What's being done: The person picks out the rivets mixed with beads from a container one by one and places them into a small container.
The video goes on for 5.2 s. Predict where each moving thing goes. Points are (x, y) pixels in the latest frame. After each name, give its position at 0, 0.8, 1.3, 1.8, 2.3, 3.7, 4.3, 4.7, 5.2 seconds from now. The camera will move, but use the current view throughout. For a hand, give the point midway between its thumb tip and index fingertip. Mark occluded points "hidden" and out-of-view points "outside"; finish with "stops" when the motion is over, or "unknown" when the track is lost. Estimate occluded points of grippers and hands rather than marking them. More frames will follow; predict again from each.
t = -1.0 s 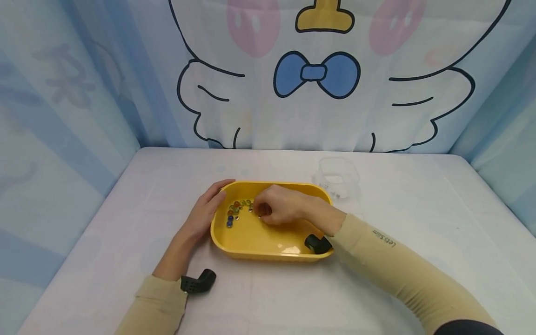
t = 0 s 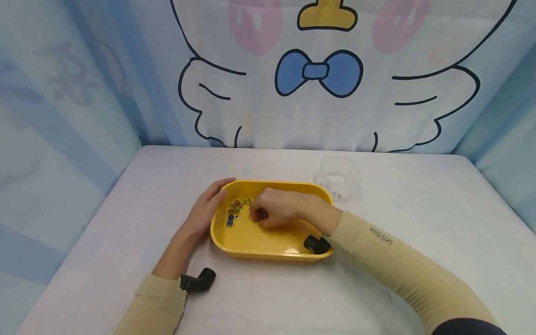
small silver rivet: hidden hidden (259, 208) (262, 195) (263, 186) (302, 163) (315, 161) (321, 161) (328, 161)
right hand: (259, 222) (259, 216) (260, 209) (263, 195) (266, 186) (304, 166) (317, 163) (323, 162) (330, 163)

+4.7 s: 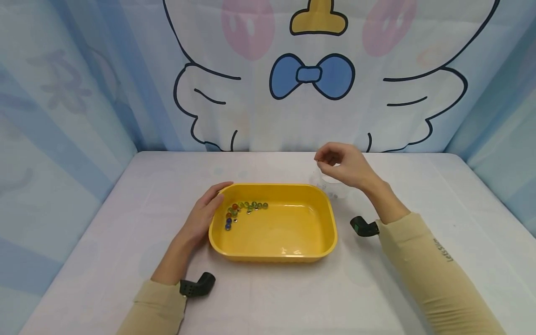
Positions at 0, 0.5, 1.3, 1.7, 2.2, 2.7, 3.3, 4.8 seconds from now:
small silver rivet: (317, 162) (323, 162) (330, 167) hidden hidden hidden hidden hidden
right hand: (318, 163) (325, 164) (332, 168) (333, 166) (331, 164) (325, 161) (315, 155) (281, 160)

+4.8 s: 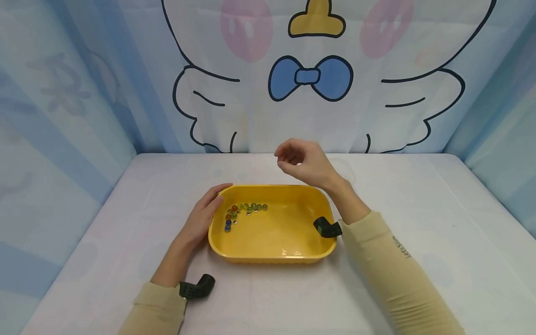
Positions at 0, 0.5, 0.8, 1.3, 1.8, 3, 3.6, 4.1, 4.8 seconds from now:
right hand: (280, 161) (268, 171) (264, 179) (259, 191) (255, 204) (251, 215) (253, 221) (256, 226) (260, 224)

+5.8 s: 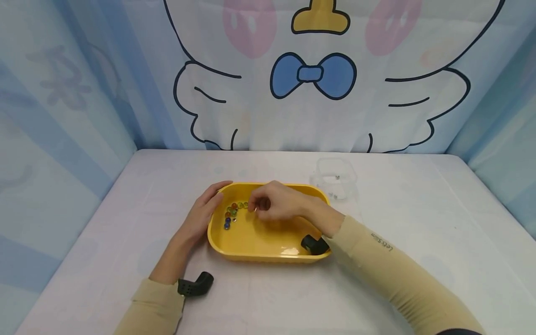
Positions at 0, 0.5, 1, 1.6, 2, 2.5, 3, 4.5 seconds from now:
small silver rivet: (255, 210) (257, 203) (260, 194) (267, 175) (282, 165) (297, 159) (315, 157) (335, 166)
right hand: (257, 212) (258, 206) (260, 196) (267, 178) (281, 167) (298, 162) (316, 159) (336, 167)

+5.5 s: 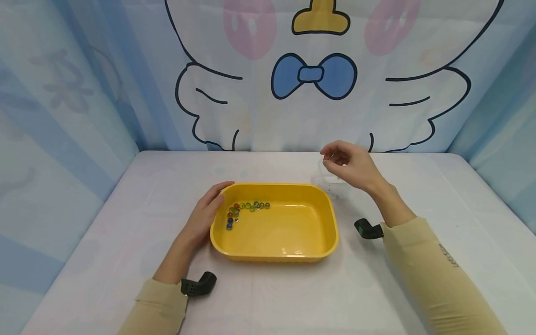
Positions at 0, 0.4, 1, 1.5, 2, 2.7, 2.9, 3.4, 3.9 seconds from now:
right hand: (325, 159) (317, 156) (305, 150) (289, 151) (274, 160) (263, 176) (261, 181) (259, 193) (259, 200)

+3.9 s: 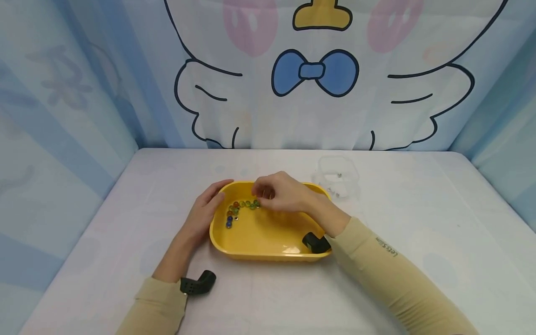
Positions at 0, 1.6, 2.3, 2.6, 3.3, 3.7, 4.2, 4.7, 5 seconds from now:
small silver rivet: (259, 207) (254, 213) hidden hidden hidden hidden (256, 207) (262, 193) (263, 185)
right hand: (259, 198) (256, 212) (255, 218) (255, 220) (257, 223) (257, 218) (258, 207) (263, 194) (264, 186)

